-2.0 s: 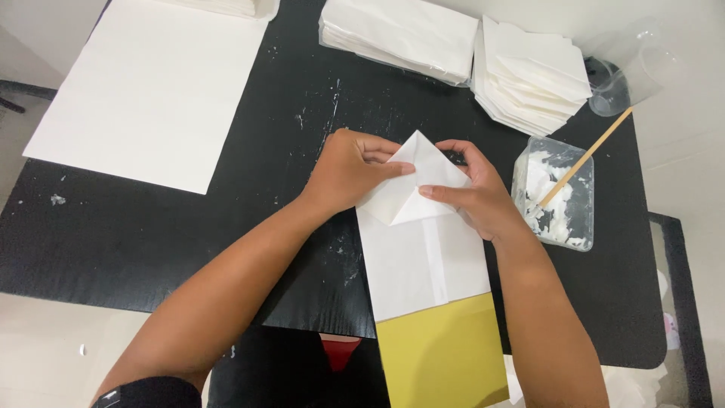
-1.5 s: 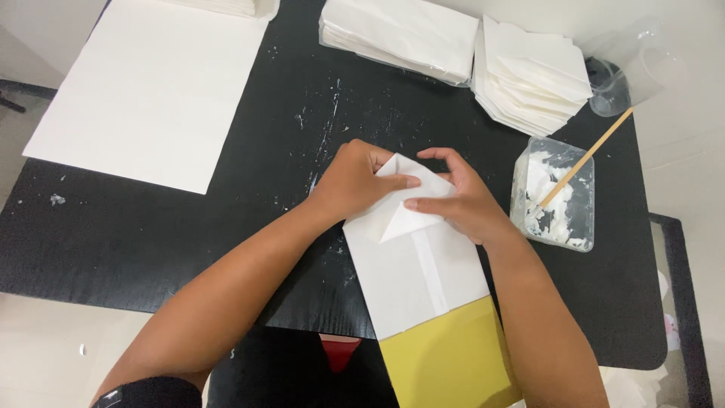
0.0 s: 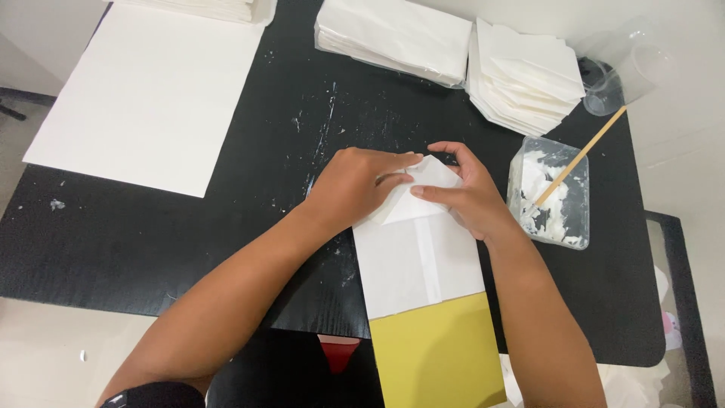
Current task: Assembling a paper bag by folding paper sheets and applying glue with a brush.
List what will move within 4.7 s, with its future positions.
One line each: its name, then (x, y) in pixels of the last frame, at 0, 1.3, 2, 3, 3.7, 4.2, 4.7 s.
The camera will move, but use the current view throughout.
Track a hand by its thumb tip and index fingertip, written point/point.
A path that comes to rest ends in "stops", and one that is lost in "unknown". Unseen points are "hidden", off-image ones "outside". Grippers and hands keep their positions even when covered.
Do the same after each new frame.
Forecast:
white and yellow paper bag: (425, 292) (415, 278) (414, 278) (410, 278) (405, 265) stops
left hand: (409, 177)/(417, 157) (408, 179)/(405, 161) (384, 137)/(400, 168) (409, 178)/(399, 167) (412, 185)/(395, 123) (388, 197)/(391, 176) (389, 193)/(399, 174)
right hand: (418, 190)/(431, 147) (429, 174)/(441, 137) (423, 175)/(445, 137) (419, 172)/(440, 139) (438, 154)/(455, 137) (539, 126)/(552, 120) (572, 153)/(584, 158)

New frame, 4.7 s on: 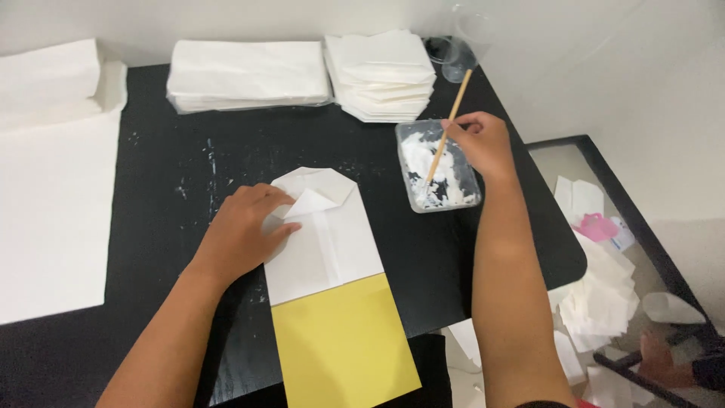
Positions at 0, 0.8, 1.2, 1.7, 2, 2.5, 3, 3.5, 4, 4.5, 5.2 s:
wooden glue brush: (447, 129) (492, 81) (506, 82) (529, 80) (528, 82) (511, 84) (516, 82) (513, 80) (525, 85) (513, 100) (427, 125)
left hand: (291, 226)/(294, 204) (294, 229)/(293, 206) (294, 228)/(293, 205) (290, 228)/(291, 205) (289, 227)/(291, 205) (290, 226)/(291, 204) (282, 217)/(289, 201) (294, 224)/(299, 202) (296, 224)/(300, 203) (323, 237)/(326, 196) (335, 261)/(332, 237)
right hand: (444, 126)/(458, 125) (483, 94)/(482, 84) (487, 89)/(488, 85) (508, 88)/(513, 77) (508, 90)/(513, 77) (492, 91)/(495, 82) (495, 92)/(491, 85) (493, 93)/(486, 84) (499, 98)/(497, 95) (504, 92)/(509, 90) (391, 138)/(402, 120)

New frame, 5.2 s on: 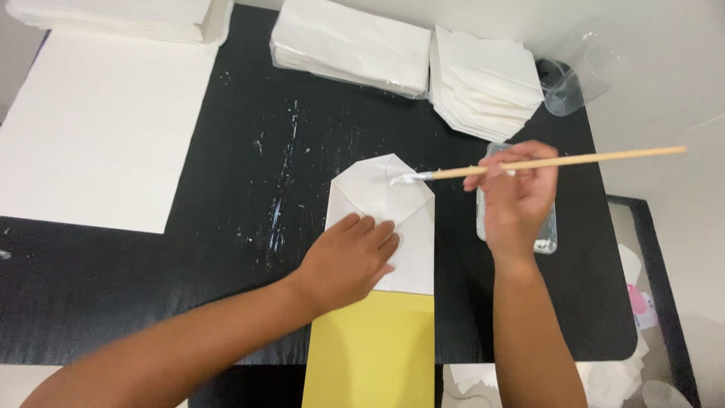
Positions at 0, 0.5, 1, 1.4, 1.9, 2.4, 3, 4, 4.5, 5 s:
wooden glue brush: (542, 163) (492, 172) (484, 174) (489, 175) (499, 178) (518, 180) (500, 178) (516, 161) (512, 158) (508, 157)
left hand: (391, 266)/(392, 240) (388, 271)/(393, 233) (388, 272)/(394, 234) (388, 272)/(393, 233) (386, 273)/(397, 241) (372, 270)/(399, 245) (387, 274)/(395, 243) (346, 224)/(360, 197) stops
right hand: (497, 164)/(516, 149) (431, 181)/(449, 173) (420, 186)/(439, 174) (424, 186)/(441, 173) (432, 189)/(450, 177) (447, 185)/(469, 176) (431, 192)/(448, 179) (470, 177)/(489, 151) (463, 175)/(478, 155) (459, 174)/(473, 155)

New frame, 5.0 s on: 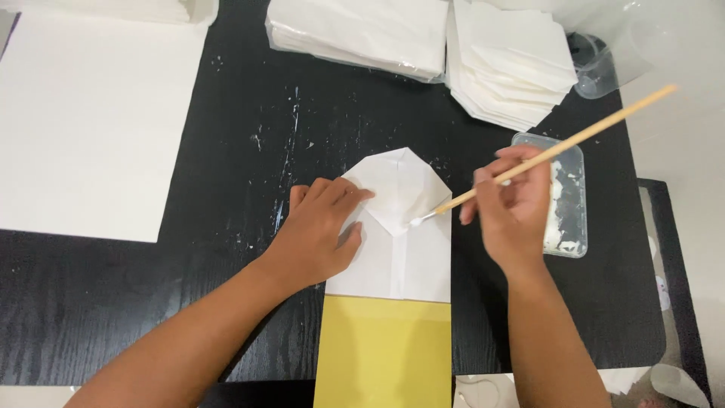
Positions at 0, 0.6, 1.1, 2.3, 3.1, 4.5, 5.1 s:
wooden glue brush: (543, 156) (583, 155) (548, 179) (604, 165) (572, 152) stops
left hand: (356, 231)/(368, 200) (355, 230)/(366, 198) (357, 229)/(367, 195) (363, 231)/(376, 196) (367, 204)/(377, 183) (367, 195)/(383, 180) (360, 207)/(355, 192)
right hand: (483, 175)/(500, 153) (516, 168)/(536, 147) (471, 196)/(488, 174) (571, 168)/(637, 142) (427, 220)/(416, 182) (403, 201)/(396, 188) (406, 204)/(386, 182)

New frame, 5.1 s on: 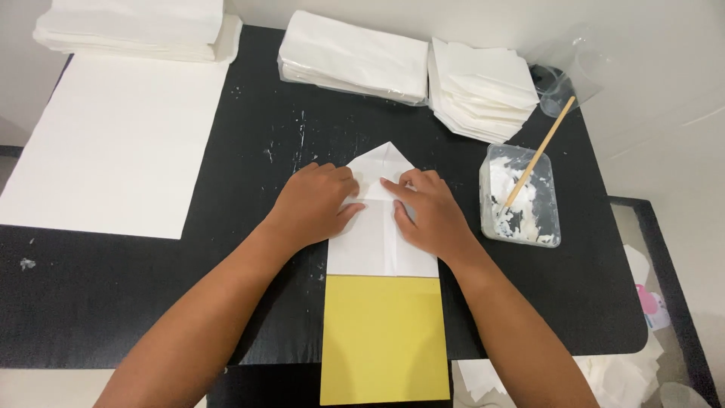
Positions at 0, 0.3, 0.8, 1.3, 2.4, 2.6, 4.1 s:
left hand: (359, 206)/(355, 194) (359, 214)/(354, 197) (385, 224)/(394, 176) (372, 220)/(374, 196) (364, 216)/(359, 196) (365, 202)/(354, 194) (377, 199)/(368, 183)
right hand: (400, 204)/(381, 186) (397, 205)/(387, 188) (399, 204)/(389, 191) (403, 205)/(386, 188) (409, 207)/(397, 199) (398, 200)/(386, 178) (393, 206)/(387, 187)

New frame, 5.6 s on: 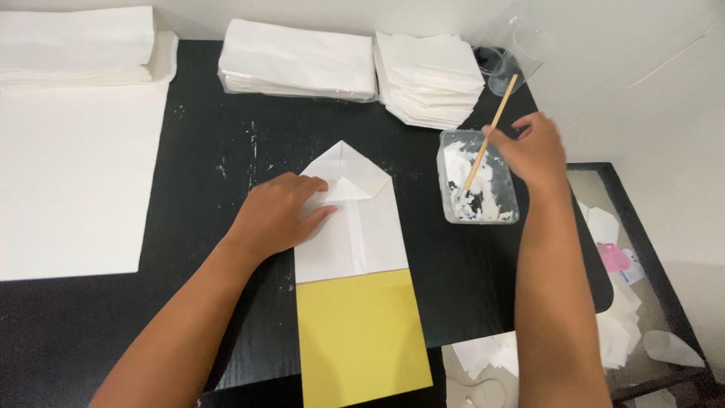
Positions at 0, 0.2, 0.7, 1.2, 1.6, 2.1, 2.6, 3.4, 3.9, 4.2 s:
white and yellow paper bag: (352, 270) (353, 271) (355, 269) (357, 269) (354, 273) (357, 270) (354, 272) (355, 291) stops
wooden glue brush: (489, 136) (495, 140) (578, 107) (600, 104) (608, 105) (585, 107) (619, 120) (604, 132) (568, 124) (610, 135)
left hand: (327, 209)/(325, 188) (329, 208)/(329, 184) (333, 211)/(332, 186) (335, 213)/(335, 185) (332, 217)/(333, 188) (336, 216)/(337, 186) (331, 213)/(312, 163) (338, 230)/(336, 198) (339, 224)/(338, 204) (351, 219)/(343, 189)
right hand: (486, 129)/(517, 129) (489, 134)/(496, 127) (562, 117)/(561, 99) (563, 119)/(576, 103) (568, 119)/(570, 111) (543, 123)/(545, 120) (597, 120)/(605, 112) (577, 132)/(585, 128) (534, 140)/(526, 132) (593, 119)/(597, 125)

